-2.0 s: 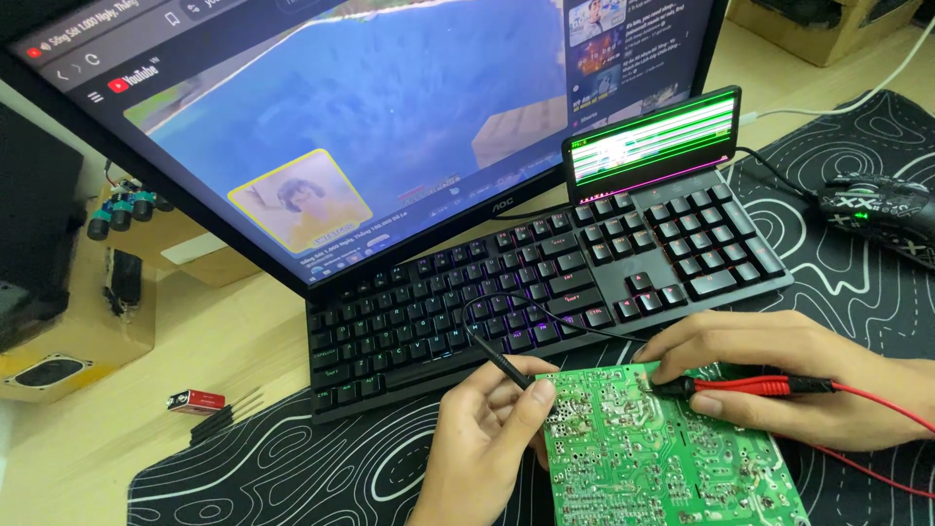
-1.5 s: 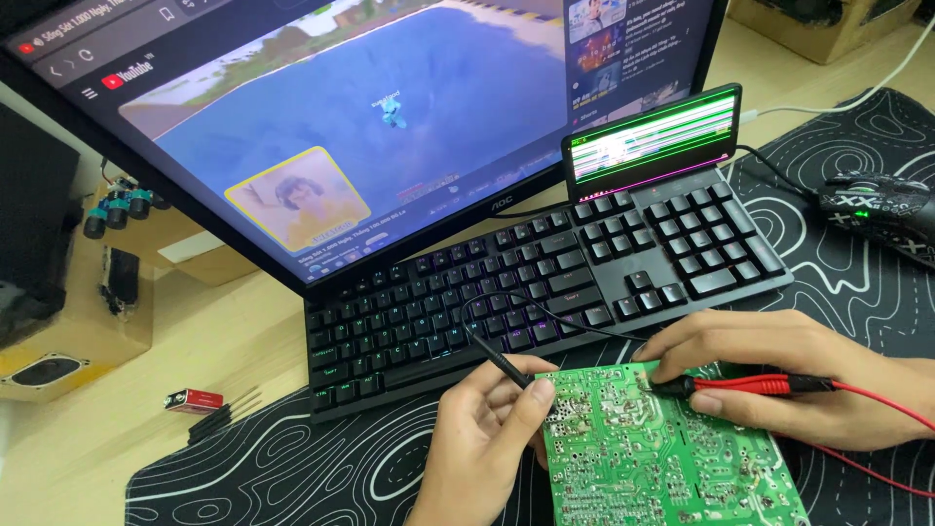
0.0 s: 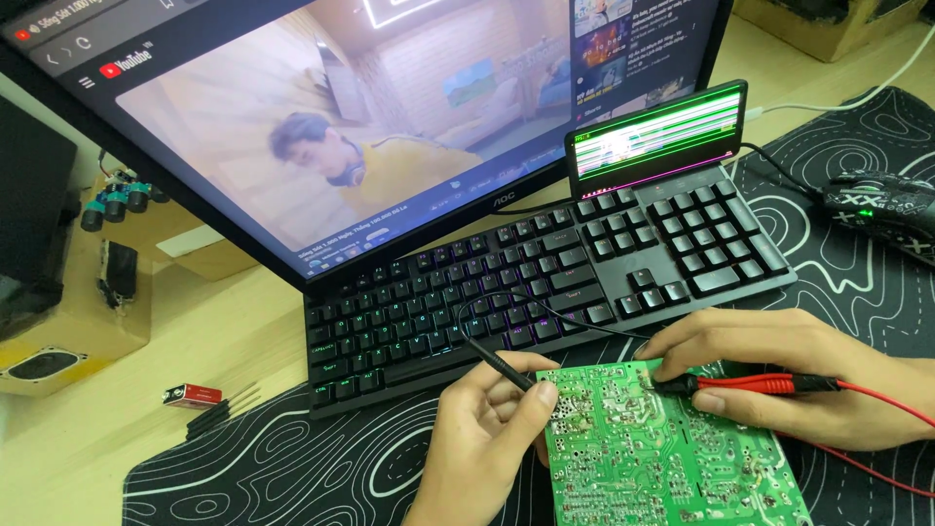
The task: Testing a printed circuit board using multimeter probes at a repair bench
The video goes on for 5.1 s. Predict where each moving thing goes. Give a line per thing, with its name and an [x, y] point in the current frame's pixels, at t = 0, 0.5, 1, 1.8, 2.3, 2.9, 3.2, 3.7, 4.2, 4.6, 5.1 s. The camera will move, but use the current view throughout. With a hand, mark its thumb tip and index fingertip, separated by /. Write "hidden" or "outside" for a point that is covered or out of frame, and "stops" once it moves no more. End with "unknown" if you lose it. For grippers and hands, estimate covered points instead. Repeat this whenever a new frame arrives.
black multimeter probe: [503, 365] [503, 366] [504, 369] [505, 367] [512, 368] [506, 364] [505, 365] [498, 370] [499, 409] stops
red multimeter probe: [745, 384] [746, 384] [749, 386] [746, 384] [748, 387] [749, 386] [746, 389] [746, 392] [751, 408] [760, 475] [749, 462]
left hand: [551, 388]/[561, 372] [553, 388]/[562, 372] [554, 387]/[563, 375] [552, 386]/[562, 371] [557, 391]/[565, 374] [553, 392]/[563, 377] [552, 392]/[562, 378] [546, 392]/[551, 376] [552, 433]/[562, 420] [552, 433]/[561, 429] [553, 431]/[565, 431]
right hand: [703, 401]/[650, 384] [702, 402]/[650, 384] [704, 403]/[654, 386] [701, 403]/[652, 384] [705, 405]/[660, 383] [704, 405]/[662, 377] [704, 407]/[659, 378] [704, 410]/[661, 383] [710, 424]/[666, 405] [707, 490]/[664, 467] [701, 476]/[659, 449]

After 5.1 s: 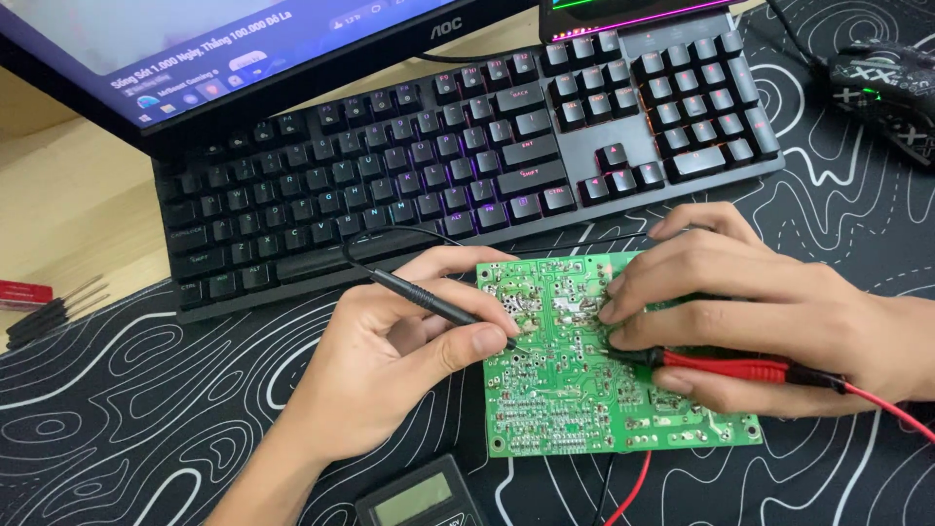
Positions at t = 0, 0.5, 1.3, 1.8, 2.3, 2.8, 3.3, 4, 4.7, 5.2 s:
red multimeter probe: [723, 367] [728, 367] [746, 382] [746, 386] [744, 391] [743, 397] [767, 368] stops
right hand: [664, 381]/[619, 351] [664, 381]/[618, 358] [679, 393]/[629, 375] [682, 406]/[634, 386] [681, 411]/[631, 390] [684, 412]/[632, 398] [696, 385]/[645, 363] [699, 385]/[647, 371] [700, 383]/[653, 370] [698, 387]/[649, 381]

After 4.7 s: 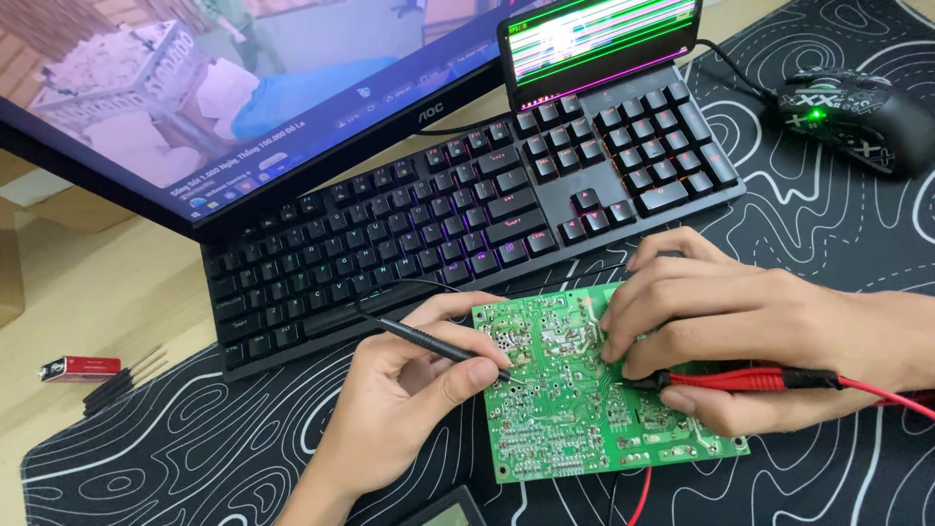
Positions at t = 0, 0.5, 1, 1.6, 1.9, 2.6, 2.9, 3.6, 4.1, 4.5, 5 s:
red multimeter probe: [729, 380] [730, 385] [733, 391] [736, 396] [734, 392] [727, 397] [726, 389] [704, 361] [705, 361] [711, 363] [712, 368]
right hand: [666, 399]/[628, 390] [666, 402]/[627, 401] [672, 413]/[632, 407] [672, 419]/[634, 412] [672, 415]/[633, 412] [665, 415]/[623, 409] [665, 410]/[625, 400] [648, 378]/[608, 357] [648, 381]/[605, 357] [652, 382]/[609, 364] [652, 389]/[610, 371]

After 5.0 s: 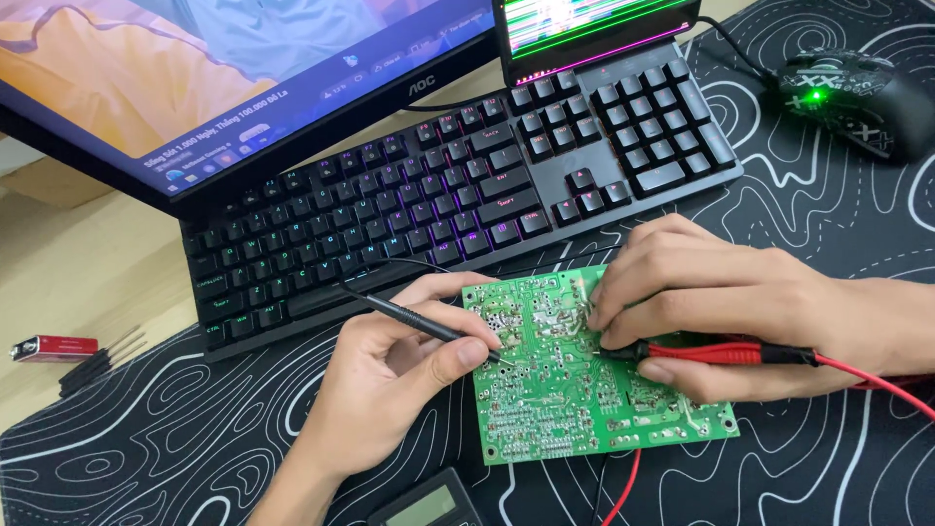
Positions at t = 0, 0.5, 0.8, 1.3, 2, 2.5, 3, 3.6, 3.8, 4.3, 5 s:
red multimeter probe: [707, 352] [702, 356] [696, 353] [685, 347] [678, 337] [677, 334] [688, 334] stops
right hand: [645, 374]/[602, 355] [644, 378]/[602, 359] [640, 375]/[596, 353] [633, 369]/[588, 347] [626, 359]/[578, 333] [626, 355]/[578, 330] [637, 348]/[592, 330] stops

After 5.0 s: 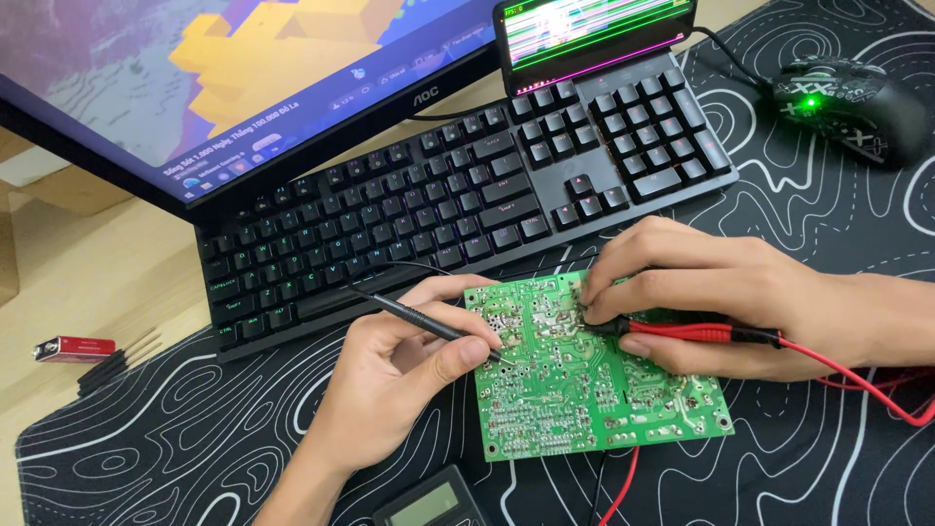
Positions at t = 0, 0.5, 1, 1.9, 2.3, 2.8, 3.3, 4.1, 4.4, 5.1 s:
red multimeter probe: [682, 332] [684, 332] [684, 331] [688, 341] [688, 342] [689, 345] [697, 353] [692, 346] stops
right hand: [633, 347]/[586, 327] [634, 346]/[587, 326] [634, 347]/[588, 327] [637, 363]/[592, 342] [637, 367]/[592, 346] [638, 369]/[593, 348] [643, 380]/[595, 361] [637, 369]/[592, 351] stops

